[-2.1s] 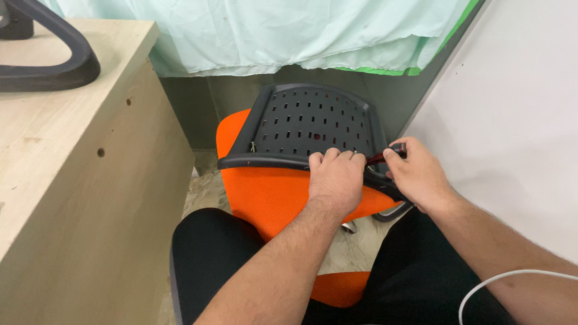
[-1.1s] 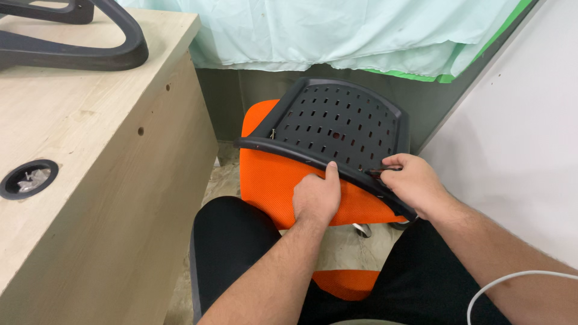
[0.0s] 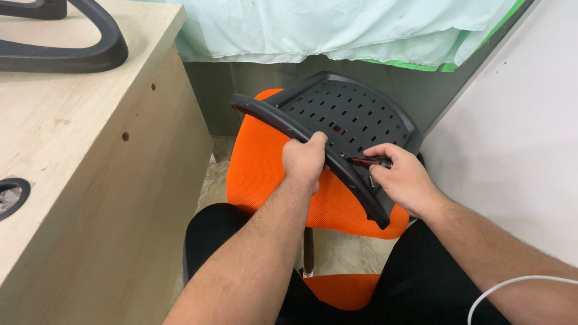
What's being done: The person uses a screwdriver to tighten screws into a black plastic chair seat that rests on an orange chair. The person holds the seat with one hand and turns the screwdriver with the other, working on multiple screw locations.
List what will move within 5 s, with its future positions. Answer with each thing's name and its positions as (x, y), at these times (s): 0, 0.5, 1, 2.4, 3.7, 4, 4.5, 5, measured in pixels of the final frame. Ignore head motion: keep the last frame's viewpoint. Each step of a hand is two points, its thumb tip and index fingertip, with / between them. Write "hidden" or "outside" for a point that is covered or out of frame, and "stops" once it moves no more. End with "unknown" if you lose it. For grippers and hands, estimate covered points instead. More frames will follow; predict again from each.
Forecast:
red and black screwdriver: (367, 162) (360, 163) (358, 182) (338, 183) (357, 156) (346, 159) (351, 159) (365, 164)
small silver screw: hidden hidden hidden hidden (348, 176) (338, 185) (343, 184) (343, 184)
left hand: (323, 137)/(321, 143) (307, 133)/(307, 139) (289, 165)/(306, 176) (282, 149)/(269, 136) (310, 189)/(301, 150) (309, 193)/(262, 155) (315, 198)/(280, 164) (322, 191)/(308, 183)
right hand: (372, 169)/(364, 155) (367, 170)/(360, 157) (374, 202)/(366, 183) (348, 196)/(331, 193) (347, 173)/(347, 176) (340, 183)/(342, 184) (347, 194)/(343, 163) (359, 172)/(358, 158)

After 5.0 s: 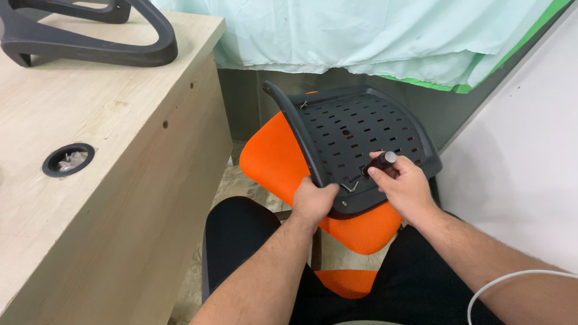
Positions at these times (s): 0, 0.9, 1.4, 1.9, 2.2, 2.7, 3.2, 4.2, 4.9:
red and black screwdriver: (377, 165) (386, 167) (387, 167) (386, 165) (387, 164) (386, 165) (381, 163) (374, 158) (377, 152)
left hand: (336, 187)/(322, 182) (338, 184)/(328, 189) (337, 181)/(328, 192) (329, 177)/(326, 195) (329, 177)/(326, 195) (341, 196)/(330, 195) (332, 180)/(326, 192) (337, 182)/(327, 198) (374, 166)/(371, 154)
right hand: (371, 172)/(371, 160) (392, 157)/(389, 158) (392, 157)/(390, 158) (391, 156)/(391, 154) (393, 156)/(393, 154) (391, 157)/(390, 153) (380, 163)/(380, 147) (383, 149)/(385, 118) (389, 139)/(380, 122)

